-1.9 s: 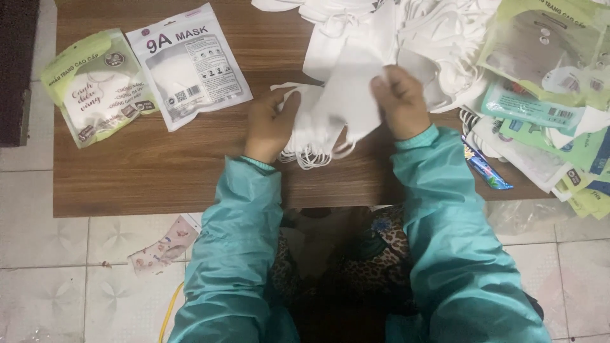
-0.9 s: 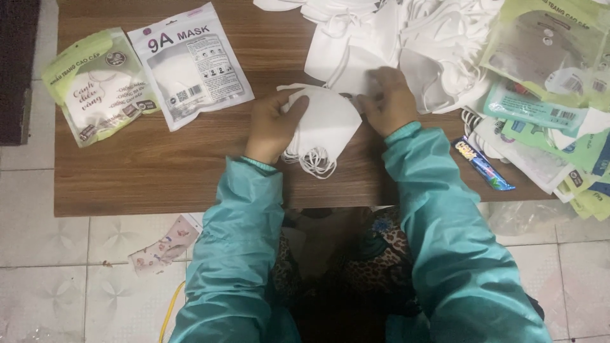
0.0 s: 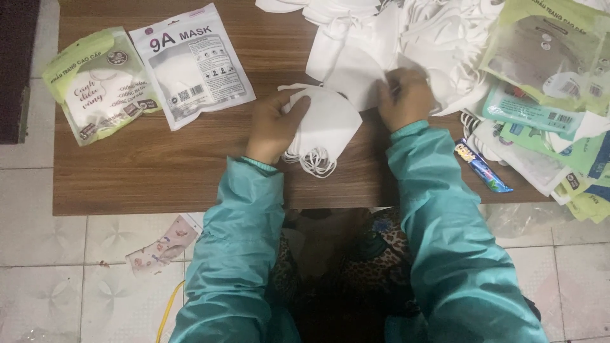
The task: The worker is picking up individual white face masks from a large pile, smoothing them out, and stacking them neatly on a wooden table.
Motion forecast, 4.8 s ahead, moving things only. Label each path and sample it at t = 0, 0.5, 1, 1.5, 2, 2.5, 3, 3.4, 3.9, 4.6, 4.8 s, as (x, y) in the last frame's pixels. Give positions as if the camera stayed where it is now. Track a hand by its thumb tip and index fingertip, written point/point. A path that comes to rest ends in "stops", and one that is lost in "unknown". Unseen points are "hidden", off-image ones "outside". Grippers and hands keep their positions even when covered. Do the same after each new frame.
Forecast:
stack of white face masks: (320, 122) (319, 119) (315, 116) (313, 113) (314, 112) (312, 120) (325, 129) (319, 118) (325, 118) (324, 117) (319, 105)
white face mask: (367, 72) (380, 70) (364, 86) (358, 66) (361, 96) (346, 132) (335, 130) hidden hidden hidden hidden
white face mask: hidden hidden hidden hidden hidden hidden hidden (376, 102) (377, 98) (379, 92) (396, 84)
left hand: (304, 104)/(305, 93) (300, 100)/(299, 90) (296, 97)/(295, 86) (294, 95)/(294, 84) (294, 91)/(295, 81) (301, 101)/(312, 93) (314, 107)/(314, 104) (294, 97)/(295, 93) (298, 97)/(300, 94) (305, 92)/(307, 90) (291, 82)/(296, 80)
right hand: (383, 84)/(388, 79) (414, 69)/(411, 59) (393, 81)/(393, 61) (379, 107)/(382, 55) (378, 97)/(371, 85) (355, 111)/(358, 102) (358, 97)/(354, 93) (391, 92)/(392, 84) (377, 105)/(400, 58) (393, 90)/(402, 85) (401, 74)/(409, 71)

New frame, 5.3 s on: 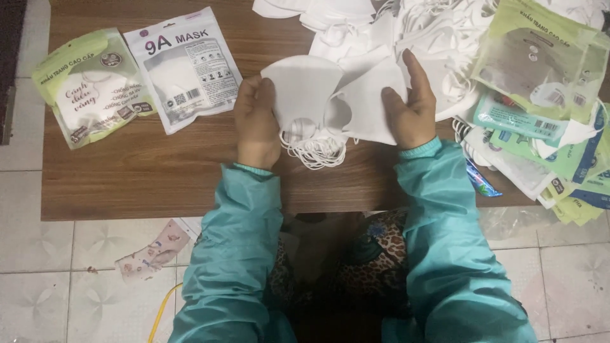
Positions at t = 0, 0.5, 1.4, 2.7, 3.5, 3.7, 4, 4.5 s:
stack of white face masks: (300, 91) (320, 100) (321, 116) (320, 120) (321, 124) (323, 118) (309, 106) (309, 108)
white face mask: (372, 100) (358, 131) (349, 136) (340, 138) (328, 135) hidden hidden hidden
left hand: (265, 85)/(272, 78) (279, 87)/(284, 87) (321, 107)/(322, 99) (323, 119)/(329, 115) (317, 113)/(319, 111) (300, 101)/(307, 105) (283, 90)/(293, 90) (284, 92)/(292, 89)
right hand: (389, 95)/(405, 56) (358, 105)/(357, 95) (353, 110)/(349, 111) (339, 130)/(343, 127) (334, 118)/(332, 118) (364, 87)/(366, 81) (379, 90)/(407, 72) (387, 84)/(394, 81)

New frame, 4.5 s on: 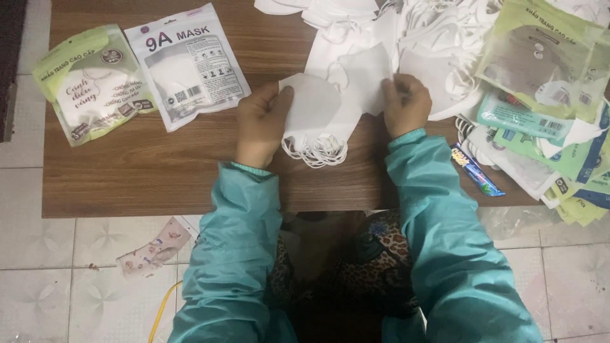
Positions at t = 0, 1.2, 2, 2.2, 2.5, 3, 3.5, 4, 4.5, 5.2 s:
stack of white face masks: (310, 106) (323, 116) (301, 96) (300, 97) (292, 94) (318, 113) (319, 114) (284, 86) stops
white face mask: (367, 78) (328, 116) hidden hidden hidden hidden hidden hidden hidden hidden
white face mask: hidden (368, 66) (363, 68) (355, 76) (386, 57) (324, 112) (321, 114) hidden hidden hidden
left hand: (284, 89)/(292, 86) (302, 97)/(311, 99) (277, 86)/(283, 77) (278, 87)/(281, 77) (276, 86)/(280, 80) (291, 91)/(297, 87) (299, 91)/(304, 88) (253, 72)/(261, 64) (241, 71)/(247, 60) (247, 74)/(251, 63)
right hand: (389, 81)/(395, 78) (344, 106)/(341, 103) (368, 87)/(392, 60) (374, 80)/(381, 76) (409, 59)/(415, 55) (346, 102)/(345, 96) (336, 101)/(336, 96) (368, 87)/(365, 82) (347, 106)/(351, 96) (339, 134)/(346, 116)

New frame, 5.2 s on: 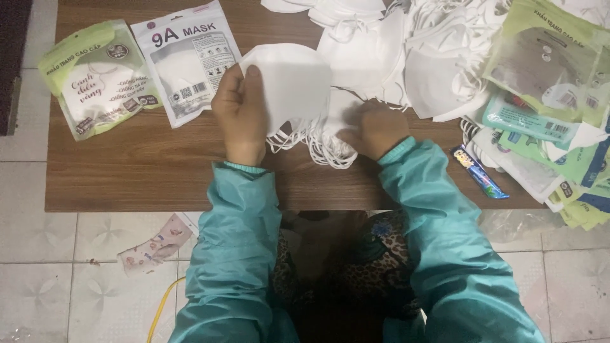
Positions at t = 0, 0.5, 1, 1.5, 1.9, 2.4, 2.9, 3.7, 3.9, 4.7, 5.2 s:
stack of white face masks: (288, 82) (293, 88) (294, 91) (305, 103) (322, 117) (323, 118) (302, 96) (302, 98) (302, 98) (289, 89) (323, 119)
white face mask: (341, 116) (348, 114) (350, 115) (337, 120) (328, 121) (327, 120) hidden hidden hidden hidden hidden
white face mask: hidden hidden hidden hidden hidden hidden (345, 121) (344, 121) (344, 121) (342, 125) (347, 147)
left hand: (252, 73)/(256, 62) (256, 73)/(262, 65) (259, 74)/(267, 69) (282, 86)/(288, 81) (301, 93)/(307, 87) (306, 96)/(310, 91) (275, 81)/(280, 76) (276, 82)/(281, 77) (275, 83)/(280, 77) (258, 75)/(261, 65) (307, 98)/(310, 95)
right hand: (342, 135)/(350, 117) (354, 126)/(368, 90) (366, 112)/(369, 88) (351, 109)/(350, 103) (343, 106)/(342, 101) (338, 108)/(340, 101) (349, 132)/(358, 95) (346, 132)/(358, 105) (349, 132)/(360, 102) (343, 130)/(345, 101) (326, 148)/(336, 125)

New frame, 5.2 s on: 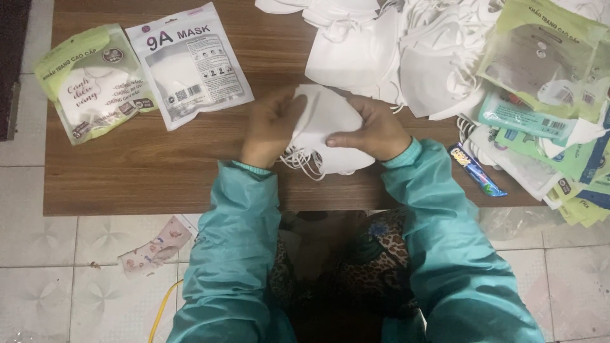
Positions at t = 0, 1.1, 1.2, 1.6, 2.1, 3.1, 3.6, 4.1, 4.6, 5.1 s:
stack of white face masks: (319, 117) (324, 124) (329, 124) (296, 95) (286, 91) (317, 113) (300, 101) (295, 101) (304, 107) (316, 119)
white face mask: (343, 145) (329, 130) (332, 128) hidden hidden hidden hidden hidden hidden hidden
white face mask: hidden hidden hidden (347, 123) (340, 120) (330, 120) hidden hidden hidden hidden
left hand: (303, 97)/(306, 93) (314, 115)/(308, 69) (320, 123)/(326, 86) (284, 93)/(288, 75) (276, 88)/(277, 73) (305, 99)/(310, 98) (288, 86)/(294, 84) (284, 86)/(288, 83) (294, 94)/(300, 92) (307, 102)/(317, 105)
right hand: (322, 146)/(332, 123) (330, 122)/(332, 100) (333, 118)/(337, 100) (349, 112)/(358, 97) (357, 120)/(358, 98) (345, 109)/(343, 104) (343, 131)/(351, 97) (351, 116)/(349, 99) (346, 113)/(344, 105) (342, 109)/(341, 102)

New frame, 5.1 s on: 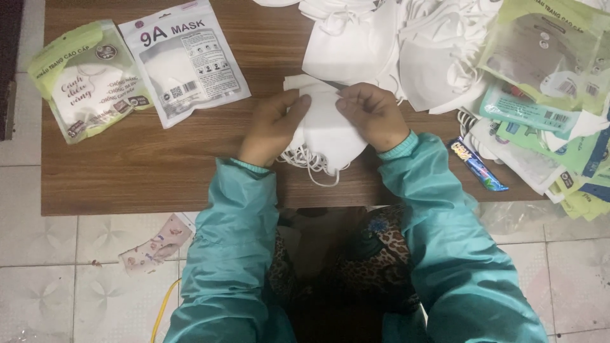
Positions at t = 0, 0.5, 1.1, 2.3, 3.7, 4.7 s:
stack of white face masks: (313, 114) (312, 114) (318, 121) (289, 94) (281, 93) (319, 121)
white face mask: hidden hidden hidden (338, 117) (334, 132) (330, 126)
left hand: (303, 98)/(314, 100) (297, 93)/(309, 100) (309, 102)/(315, 108) (274, 80)/(279, 76) (271, 81)/(275, 76) (320, 106)/(319, 105)
right hand: (339, 104)/(338, 97) (346, 102)/(343, 98) (336, 105)/(334, 97) (356, 101)/(358, 92) (343, 122)/(340, 115) (338, 109)/(337, 103)

